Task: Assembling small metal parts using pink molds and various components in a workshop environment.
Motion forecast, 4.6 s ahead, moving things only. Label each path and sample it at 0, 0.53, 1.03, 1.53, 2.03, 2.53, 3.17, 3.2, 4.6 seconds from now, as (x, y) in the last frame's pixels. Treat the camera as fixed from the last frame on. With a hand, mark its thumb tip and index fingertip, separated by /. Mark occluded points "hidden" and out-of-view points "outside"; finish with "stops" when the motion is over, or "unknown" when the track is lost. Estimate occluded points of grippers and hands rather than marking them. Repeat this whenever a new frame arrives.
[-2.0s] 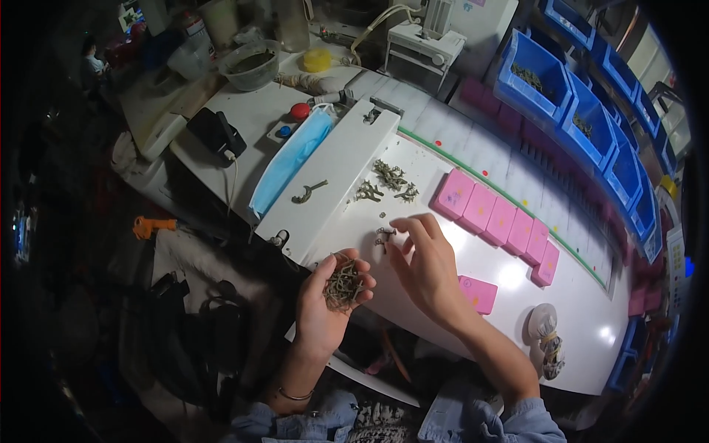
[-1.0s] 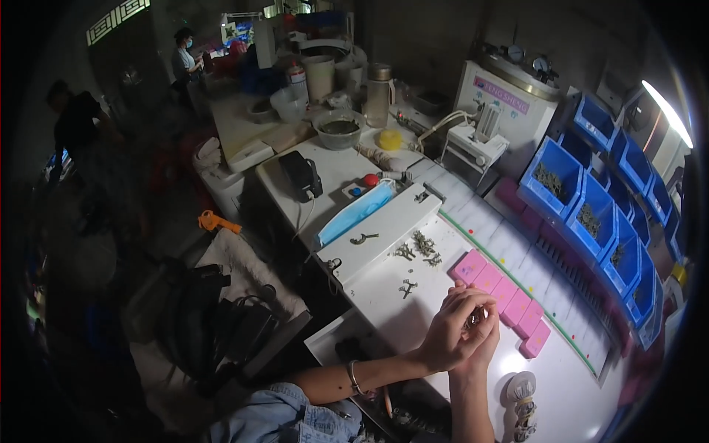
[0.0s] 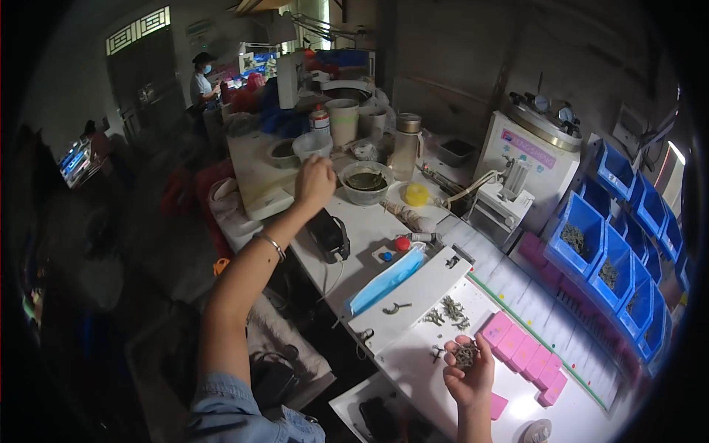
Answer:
bunch of curved olive-green parts: (465, 356) (463, 357) (461, 356) (460, 355) (459, 362) (517, 337) (453, 321) (453, 311) (379, 220)
clear plastic bowl: (314, 146) (314, 146) (312, 142) (308, 142) (312, 106) (462, 295) (461, 309) (459, 301) (377, 214)
left hand: (328, 169)/(327, 166) (310, 154)/(310, 154) (306, 141)/(307, 141) (300, 143)/(301, 142) (307, 130)/(307, 128) (428, 317)/(440, 312) (419, 344)/(436, 334) (419, 332)/(433, 322) (425, 322)/(436, 317)

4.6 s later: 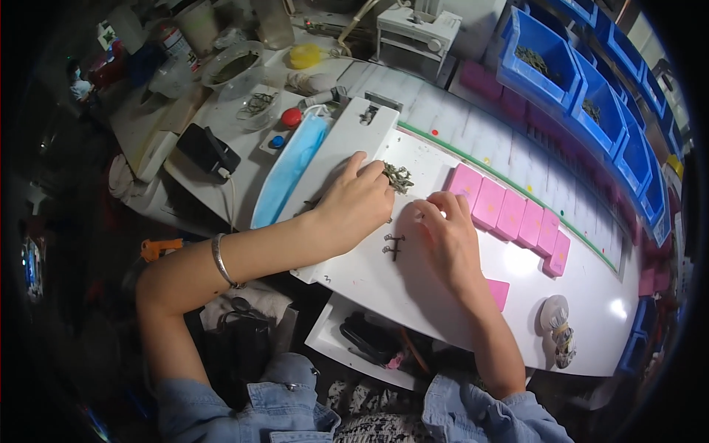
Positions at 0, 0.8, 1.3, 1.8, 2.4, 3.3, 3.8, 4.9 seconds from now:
bunch of branched olive-green parts: (397, 177) (397, 177) hidden hidden (446, 232) (455, 244) (539, 227) (490, 235)
left hand: (367, 207)/(379, 196) (376, 214)/(387, 207) (419, 206)/(432, 188) (439, 214)/(453, 190) (449, 223)/(466, 199) (439, 220)/(459, 205) (441, 241)/(452, 226) (418, 232)/(421, 219)
right hand: (430, 228)/(423, 206) (429, 230)/(428, 213) (444, 212)/(435, 205) (486, 196)/(448, 207) (506, 196)/(436, 180) (512, 198)/(441, 177) (571, 206)/(543, 172) (514, 203)/(487, 200)

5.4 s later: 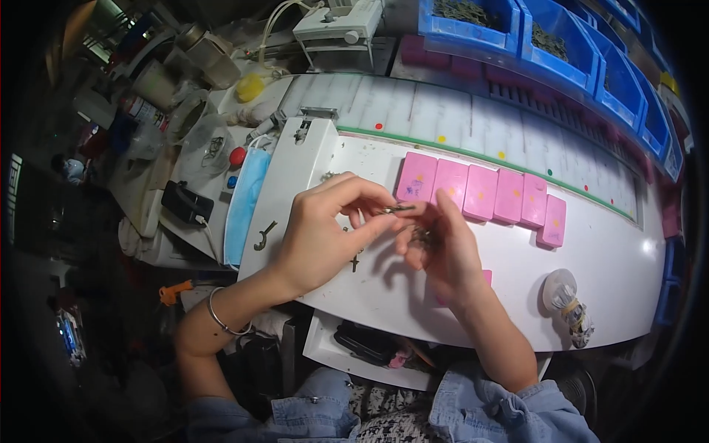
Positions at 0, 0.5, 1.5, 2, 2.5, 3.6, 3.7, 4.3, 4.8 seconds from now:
bunch of branched olive-green parts: (424, 236) (421, 234) (419, 233) (425, 234) (424, 235) (410, 237) (419, 235) (418, 241) (411, 244)
small branched olive-green piece: hidden hidden hidden (364, 206) (341, 243) stops
left hand: (386, 221)/(390, 204) (345, 200)/(353, 181) (373, 212)/(381, 200) (349, 214)/(350, 201) (350, 221)/(351, 206) (390, 188)/(386, 181) (359, 169)/(356, 157) (340, 192)/(340, 181) (340, 178)/(343, 163)
right hand: (443, 190)/(402, 214) (430, 200)/(393, 212) (428, 200)/(397, 211) (437, 198)/(405, 206) (435, 201)/(405, 210) (422, 200)/(387, 210) (431, 200)/(398, 208) (429, 203)/(398, 213) (420, 205)/(387, 215)

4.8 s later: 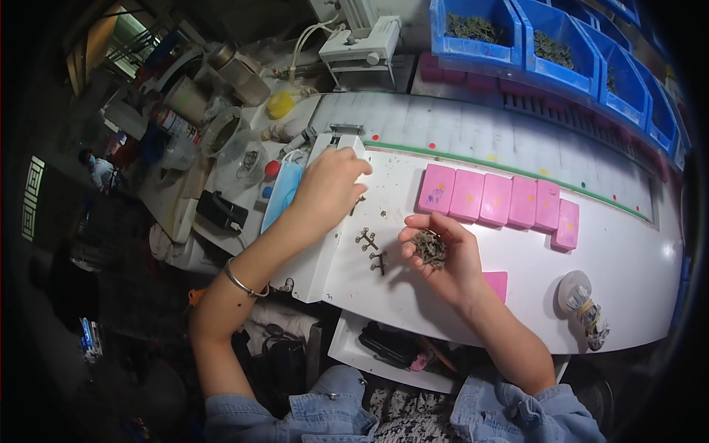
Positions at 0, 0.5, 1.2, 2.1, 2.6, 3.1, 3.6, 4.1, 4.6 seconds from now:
small olive-green stem piece: (357, 204) (364, 212) (375, 223) (385, 233) (394, 222) (389, 231) hidden hidden hidden
left hand: (365, 189)/(367, 175) (355, 208)/(364, 199) (364, 223)/(370, 210) (375, 235)/(376, 226) (382, 226)/(382, 218) (383, 230)/(383, 222) (411, 228)/(409, 214) (203, 136)/(204, 135) (175, 159)/(175, 157)

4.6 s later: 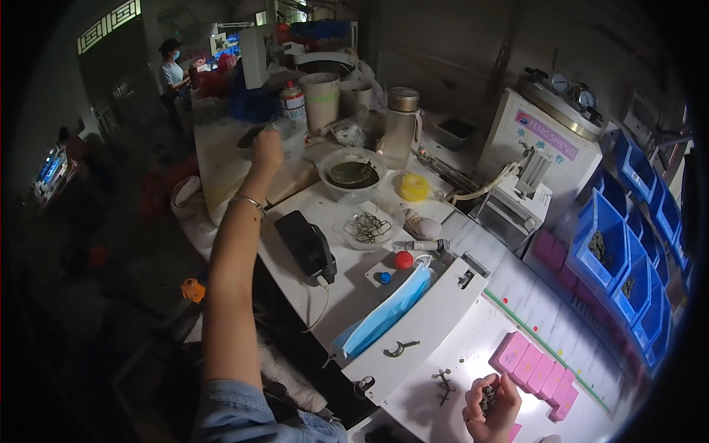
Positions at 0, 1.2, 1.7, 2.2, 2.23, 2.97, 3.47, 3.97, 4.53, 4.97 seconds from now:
bunch of branched olive-green parts: (489, 399) (505, 395) (511, 397) (450, 297) (437, 288) (260, 146) (313, 197) (320, 208) (312, 207) (288, 219)
clear plastic bowl: (285, 137) (475, 217) (510, 396) (438, 279) (403, 269) (260, 136) (309, 183) (321, 191) (305, 189) (241, 211)
left hand: (274, 141)/(275, 139) (431, 256)/(445, 250) (459, 430)/(480, 424) (414, 322)/(422, 317) (399, 303)/(407, 297) (257, 163)/(260, 161) (305, 207)/(305, 202) (315, 218)/(315, 215) (297, 206)/(299, 200) (247, 232)/(246, 230)
right hand: (505, 374)/(489, 378) (524, 371)/(506, 377) (504, 383)/(492, 387) (549, 385)/(533, 383) (548, 384)/(530, 383) (527, 370)/(505, 373) (516, 368)/(495, 374) (508, 368)/(485, 375) (499, 369)/(478, 378) (485, 374)/(467, 381)

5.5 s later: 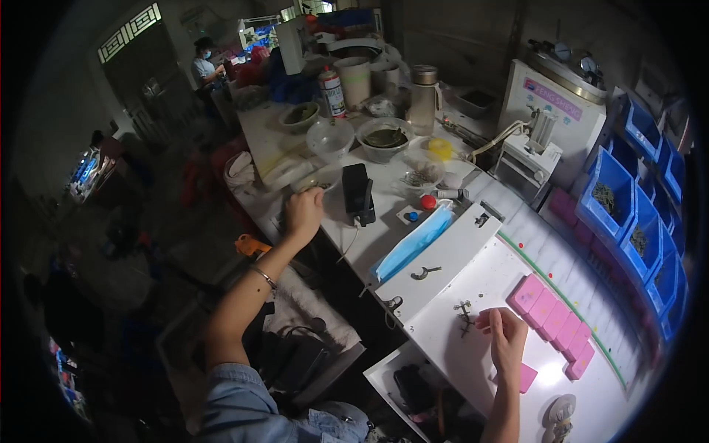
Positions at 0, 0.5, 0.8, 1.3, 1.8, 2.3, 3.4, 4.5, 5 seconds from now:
clear plastic bowl: (330, 138) (330, 138) (330, 138) (329, 134) (322, 130) (354, 122) (419, 225) (271, 137) (283, 140)
left hand: (321, 193)/(319, 191) (311, 187)/(304, 175) (318, 147)/(313, 139) (335, 151)/(327, 147) (308, 131)/(303, 129) (321, 136)/(323, 128) (392, 258)/(399, 246) (283, 149)/(275, 149) (314, 180)/(313, 179)
right hand: (496, 309)/(482, 319) (498, 304)/(492, 305) (487, 316)/(484, 297) (485, 324)/(483, 309) (488, 320)/(487, 311) (469, 333)/(477, 325) (480, 326)/(485, 312) stops

